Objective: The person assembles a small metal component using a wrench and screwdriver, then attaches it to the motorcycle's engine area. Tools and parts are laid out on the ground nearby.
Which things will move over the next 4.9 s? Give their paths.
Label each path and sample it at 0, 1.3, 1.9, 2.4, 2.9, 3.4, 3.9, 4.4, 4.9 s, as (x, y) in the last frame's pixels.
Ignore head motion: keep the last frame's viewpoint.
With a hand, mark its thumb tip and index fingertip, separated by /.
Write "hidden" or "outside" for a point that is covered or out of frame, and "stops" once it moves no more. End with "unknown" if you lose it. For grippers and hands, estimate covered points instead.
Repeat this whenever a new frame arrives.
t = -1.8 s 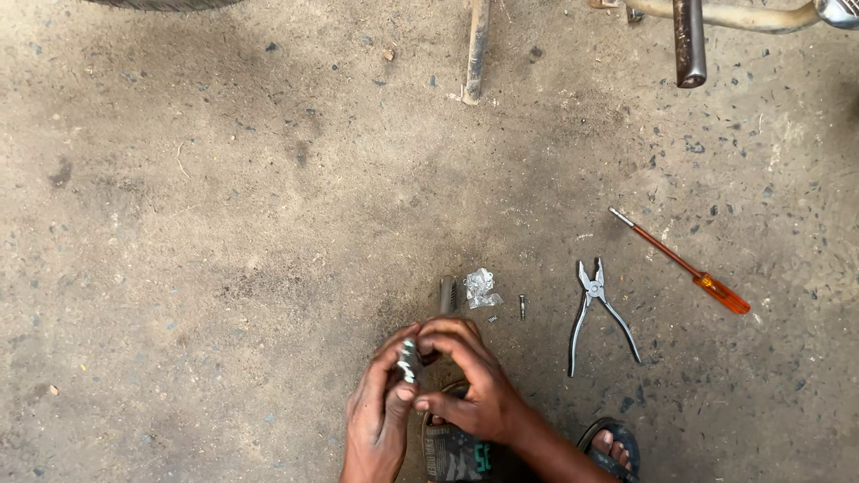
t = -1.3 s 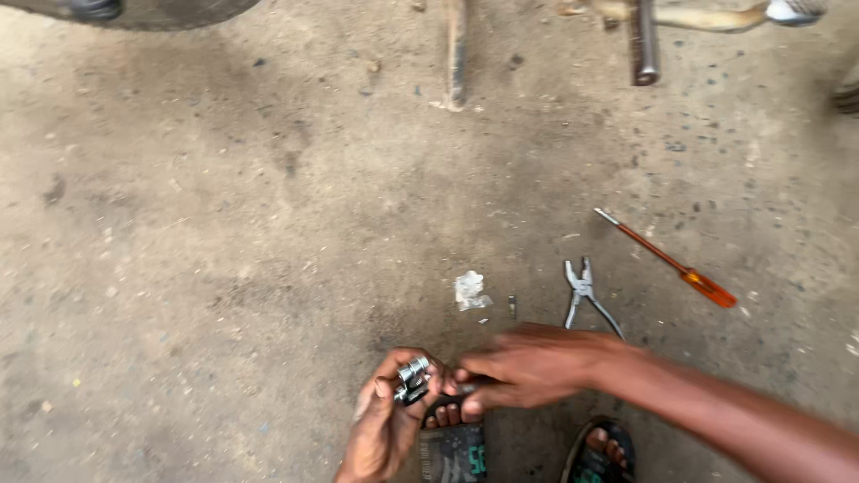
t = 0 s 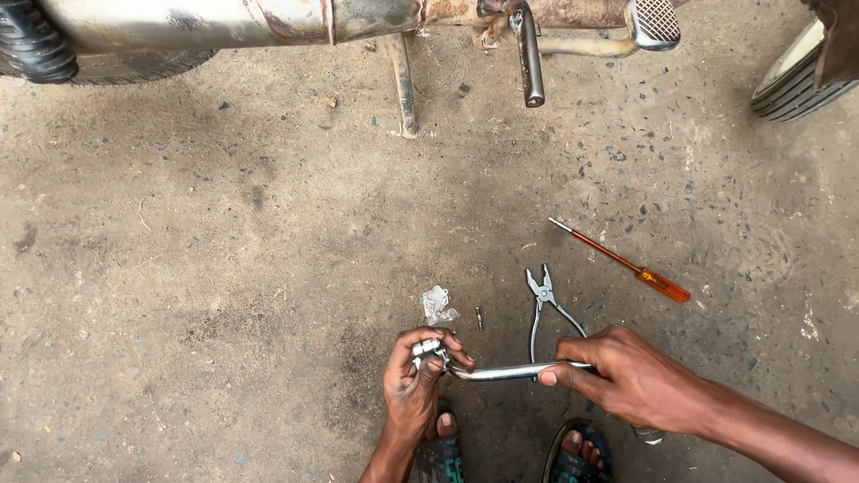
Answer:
chrome kick-start lever with ribbed rubber grip: (526, 370) (531, 319) (547, 322) (541, 339) (549, 328) (576, 304) (572, 316) (512, 352) (577, 293)
left hand: (436, 361)/(442, 336) (436, 298)/(476, 295) (428, 300)/(459, 297) (419, 300)/(464, 304) (431, 299)/(468, 298) (446, 305)/(485, 288) (468, 268)/(502, 260) (516, 293)/(535, 296) (526, 317)/(546, 349)
right hand: (548, 377)/(569, 383) (566, 372)/(559, 319) (588, 345)/(588, 342) (578, 357)/(577, 350) (592, 340)/(589, 333) (634, 313)/(627, 286) (623, 366)/(612, 312) (549, 449)/(542, 405) (639, 275)/(622, 262)

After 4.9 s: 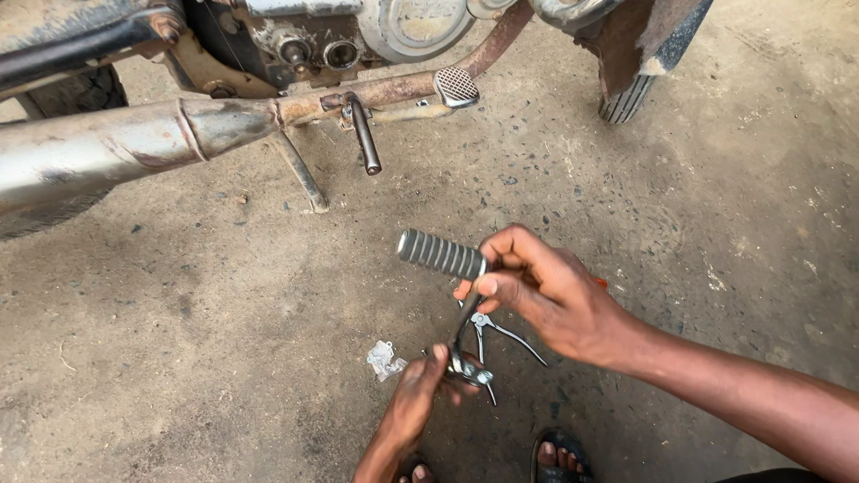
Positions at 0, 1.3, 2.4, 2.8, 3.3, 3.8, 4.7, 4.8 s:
chrome kick-start lever with ribbed rubber grip: (468, 306) (337, 368) (343, 416) (343, 414) (352, 428) (377, 424) outside outside
left hand: (443, 341)/(476, 366) (407, 367)/(385, 357) (253, 388)/(268, 398) (254, 388)/(270, 393) (233, 417)/(260, 430) (329, 472)/outside outside outside
right hand: (483, 276)/(476, 270) (470, 382)/(474, 389) (448, 427)/(437, 406) (455, 433)/(452, 414) (477, 460)/(458, 452) (433, 405)/(427, 339) (372, 109)/(348, 42) (361, 94)/outside

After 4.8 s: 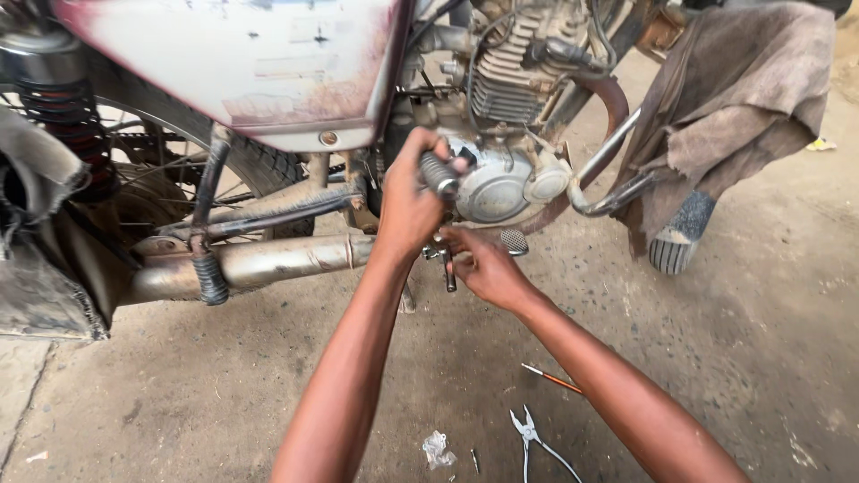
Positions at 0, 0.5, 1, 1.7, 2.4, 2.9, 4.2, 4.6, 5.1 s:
chrome kick-start lever with ribbed rubber grip: (436, 208) (432, 188) (432, 186) (450, 191) (481, 204) (467, 185) (461, 170) stops
left hand: (468, 157)/(447, 156) (456, 156)/(443, 147) (448, 191)/(439, 171) (420, 235)/(412, 220) (427, 245)/(424, 226) (419, 229)/(428, 219) (419, 210)/(425, 201) (420, 208)/(425, 197) (421, 207)/(423, 193)
right hand: (443, 262)/(431, 218) (419, 209)/(418, 188) (422, 209)/(422, 205) (418, 214)/(410, 198) (495, 155)/(482, 191) (467, 129)/(453, 152) (454, 167)/(467, 123) (450, 164)/(464, 121) (449, 160)/(462, 120)

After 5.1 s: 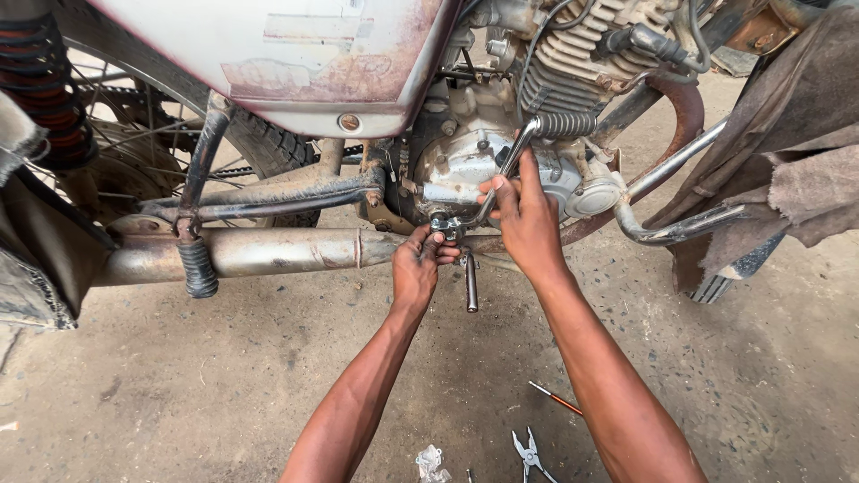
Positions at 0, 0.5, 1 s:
chrome kick-start lever with ribbed rubber grip: (503, 174) (570, 278) outside
left hand: (448, 217)/(451, 198) (443, 272)/(446, 254) outside
right hand: (492, 165)/(515, 116) (545, 295)/(561, 253) outside

